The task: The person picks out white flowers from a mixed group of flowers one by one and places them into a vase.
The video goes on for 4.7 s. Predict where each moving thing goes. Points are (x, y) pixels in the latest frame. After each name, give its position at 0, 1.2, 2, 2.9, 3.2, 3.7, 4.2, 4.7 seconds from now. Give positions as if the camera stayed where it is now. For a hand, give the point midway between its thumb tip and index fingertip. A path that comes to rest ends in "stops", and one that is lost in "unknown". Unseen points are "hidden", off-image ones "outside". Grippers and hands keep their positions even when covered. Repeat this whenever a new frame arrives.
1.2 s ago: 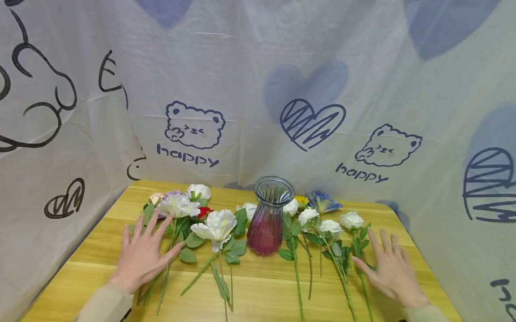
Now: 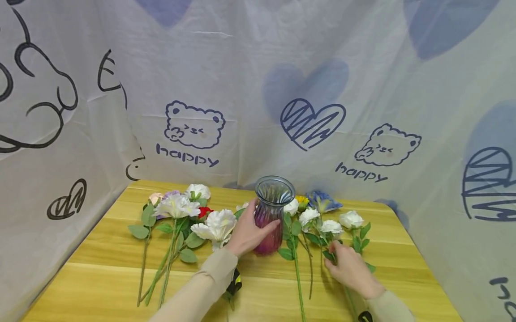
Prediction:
white flower spray with two blooms and a bud: (330, 245) (332, 245) (331, 245) (329, 245) (328, 244) (327, 242) (330, 229) (332, 195)
right hand: (320, 252) (334, 267) (340, 260) (336, 274) (330, 273) (323, 269) (327, 259) (325, 225)

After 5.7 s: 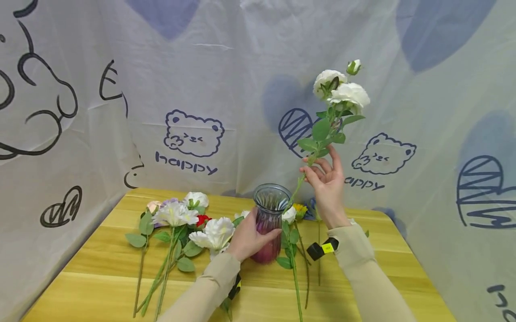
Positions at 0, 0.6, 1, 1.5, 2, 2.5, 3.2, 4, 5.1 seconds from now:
white flower spray with two blooms and a bud: (328, 126) (320, 134) (302, 151) (280, 186) stops
right hand: (312, 154) (300, 161) (287, 178) (290, 194) (298, 210) (309, 229) (340, 251) (353, 288) (350, 285)

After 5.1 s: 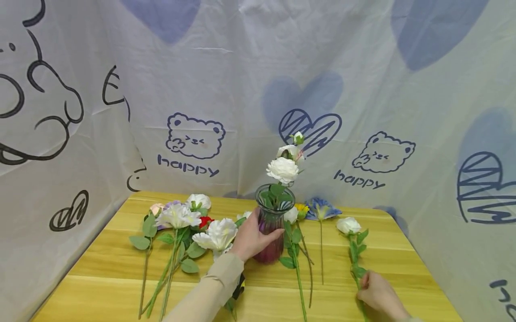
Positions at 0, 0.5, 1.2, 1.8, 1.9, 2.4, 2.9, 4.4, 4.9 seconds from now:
single white rose with leafy stem: (354, 253) (355, 253) (355, 253) (355, 252) (355, 252) (354, 251) (350, 248) (356, 173) (353, 142)
right hand: (354, 284) (356, 282) (357, 287) (354, 283) (354, 283) (350, 282) (336, 261) (331, 203) (322, 171)

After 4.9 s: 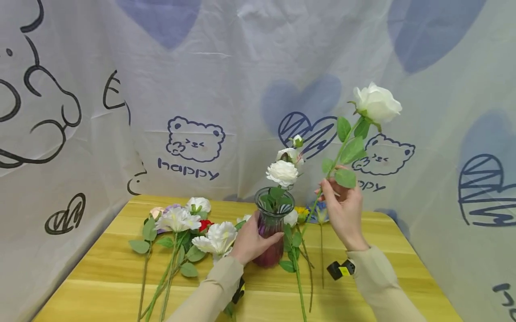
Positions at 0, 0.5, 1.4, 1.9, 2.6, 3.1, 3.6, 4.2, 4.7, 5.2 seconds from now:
single white rose with leafy stem: (351, 144) (359, 129) (327, 148) (319, 161) (313, 174) (304, 181) (307, 183) (292, 189) stops
right hand: (321, 173) (325, 155) (302, 166) (293, 180) (291, 193) (290, 198) (290, 190) (280, 199) (284, 195) (289, 185)

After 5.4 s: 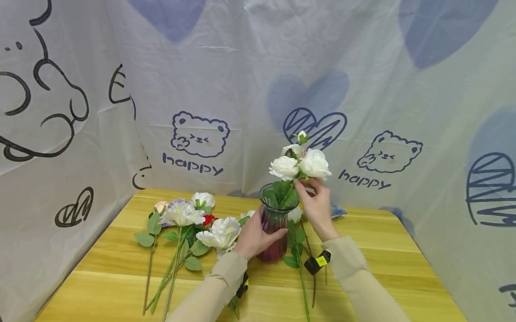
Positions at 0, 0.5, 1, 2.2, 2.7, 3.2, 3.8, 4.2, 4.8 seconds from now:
white ruffled iris on a thin stem: (221, 249) (221, 249) (221, 249) (221, 249) (222, 251) (223, 252) (227, 237) (225, 212) (235, 177)
left hand: (276, 213) (276, 213) (268, 216) (233, 276) (233, 281) (232, 279) (226, 255) (225, 238) (232, 207)
right hand: (292, 180) (290, 181) (304, 197) (283, 215) (272, 209) stops

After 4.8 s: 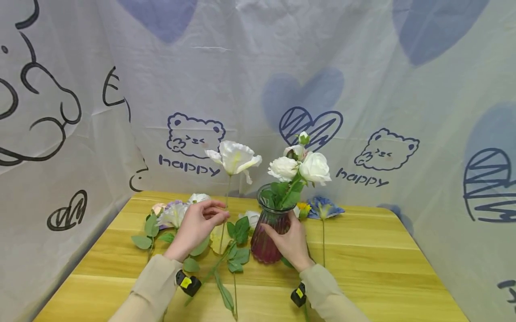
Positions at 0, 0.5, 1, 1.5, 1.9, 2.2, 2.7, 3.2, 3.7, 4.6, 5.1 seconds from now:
white ruffled iris on a thin stem: (231, 178) (240, 157) (236, 117) (237, 111) (244, 118) (252, 128) (267, 137) (270, 151) (267, 160) (267, 176) (267, 177)
left hand: (228, 208) (238, 189) (240, 153) (247, 144) (253, 148) (256, 153) (265, 162) (268, 175) (266, 172) (265, 183) (243, 196)

